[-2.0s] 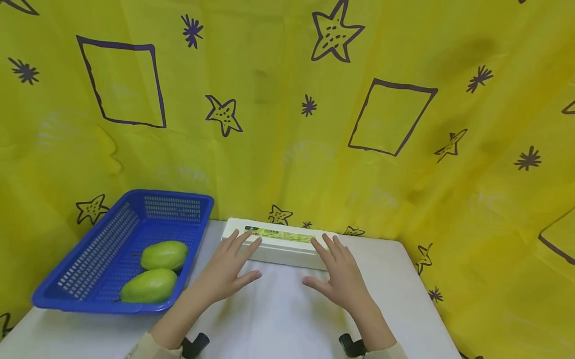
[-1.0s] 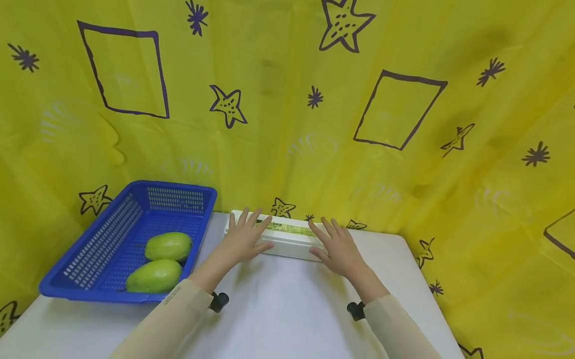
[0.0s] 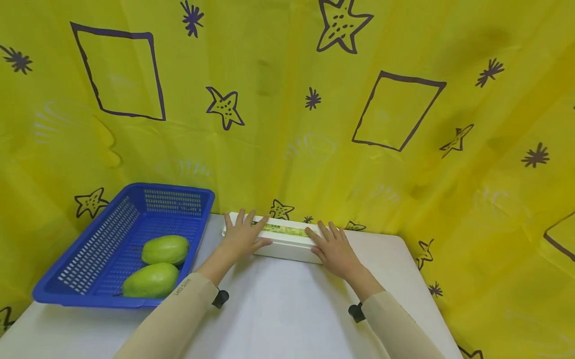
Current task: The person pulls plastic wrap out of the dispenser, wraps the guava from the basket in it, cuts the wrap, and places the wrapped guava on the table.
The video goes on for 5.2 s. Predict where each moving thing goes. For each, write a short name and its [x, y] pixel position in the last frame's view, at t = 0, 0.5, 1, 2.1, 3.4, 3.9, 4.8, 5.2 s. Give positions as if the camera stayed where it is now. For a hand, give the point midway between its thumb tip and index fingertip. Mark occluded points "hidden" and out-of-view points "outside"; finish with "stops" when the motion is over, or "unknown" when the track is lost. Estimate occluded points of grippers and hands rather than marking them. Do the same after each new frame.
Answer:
left hand: [274, 229] [275, 225] [275, 220] [272, 214] [273, 214] [273, 216] [271, 221] [271, 221]
right hand: [313, 239] [315, 236] [319, 244] [317, 233] [314, 217] [312, 214] unknown

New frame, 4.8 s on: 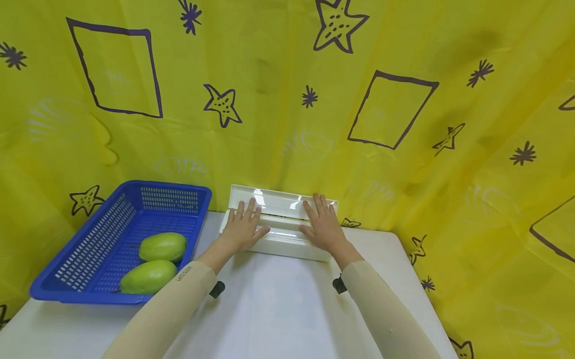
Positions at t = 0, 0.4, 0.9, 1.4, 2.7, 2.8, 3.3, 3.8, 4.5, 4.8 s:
left hand: [268, 218] [267, 218] [266, 218] [258, 229] [252, 229] [251, 228] [248, 222] stops

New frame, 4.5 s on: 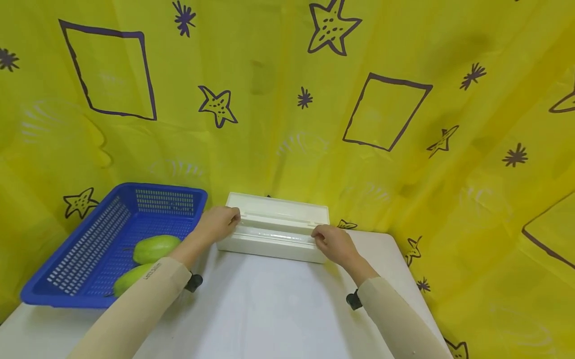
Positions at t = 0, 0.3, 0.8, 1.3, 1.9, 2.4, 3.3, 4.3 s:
clear plastic wrap: [276, 233] [276, 232] [275, 231] [276, 228] [276, 225] [277, 222] [278, 219] [279, 216]
left hand: [242, 221] [241, 220] [239, 220] [238, 218] [240, 214] [241, 209] [241, 203] [241, 195]
right hand: [319, 238] [316, 234] [316, 236] [318, 227] [322, 221] [325, 217] [327, 212] [333, 207]

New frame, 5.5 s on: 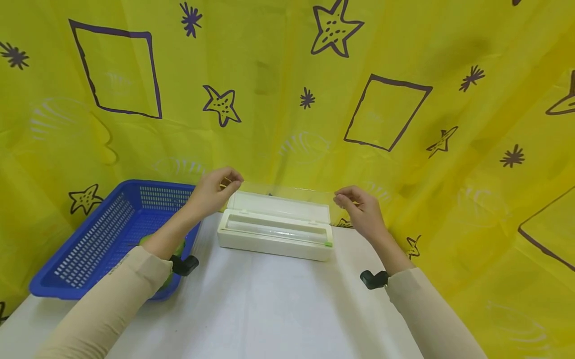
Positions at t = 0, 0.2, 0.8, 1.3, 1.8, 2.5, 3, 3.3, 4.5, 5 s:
clear plastic wrap: [283, 207] [283, 207] [284, 204] [285, 201] [285, 199] [285, 197] [285, 196] [285, 197] [273, 291] [270, 302]
left hand: [244, 183] [244, 182] [243, 177] [243, 173] [240, 171] [237, 166] [236, 163] [235, 163] [195, 295] [199, 330]
right hand: [341, 196] [342, 195] [346, 192] [348, 187] [351, 186] [354, 184] [356, 183] [358, 185] [331, 341] outside

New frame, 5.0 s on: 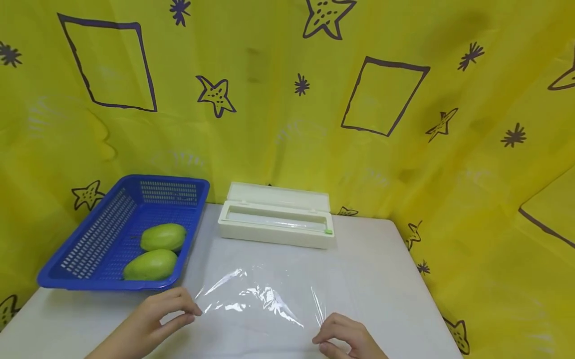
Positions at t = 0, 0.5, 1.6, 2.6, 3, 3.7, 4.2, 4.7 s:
clear plastic wrap: [266, 289] [260, 275] [250, 282] stops
green guava: [150, 266] [150, 266] [150, 266] [150, 266] [145, 261] [135, 254] [134, 240] [142, 228]
left hand: [199, 318] [204, 337] [213, 317] [143, 262] [147, 264] [150, 257] [146, 244] [149, 233]
right hand: [322, 345] [309, 358] [312, 325] [179, 263] [165, 260] [151, 257] [155, 240] [173, 237]

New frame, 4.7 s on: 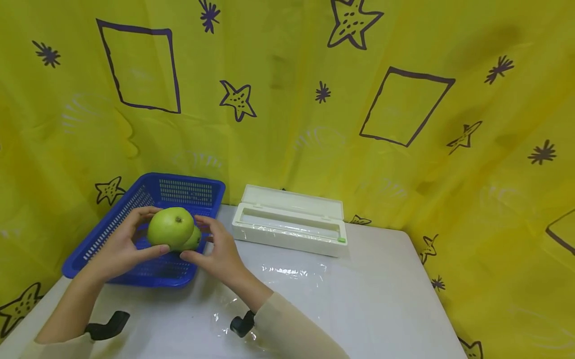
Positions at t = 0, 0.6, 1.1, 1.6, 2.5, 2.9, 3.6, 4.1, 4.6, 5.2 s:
green guava: [171, 228] [193, 232] [217, 235] [244, 242] [277, 266] [277, 279] [276, 284] stops
left hand: [168, 231] [187, 223] [207, 231] [233, 239] [271, 265] [273, 277] [274, 284] stops
right hand: [191, 236] [215, 239] [241, 242] [267, 248] [299, 272] [297, 284] stops

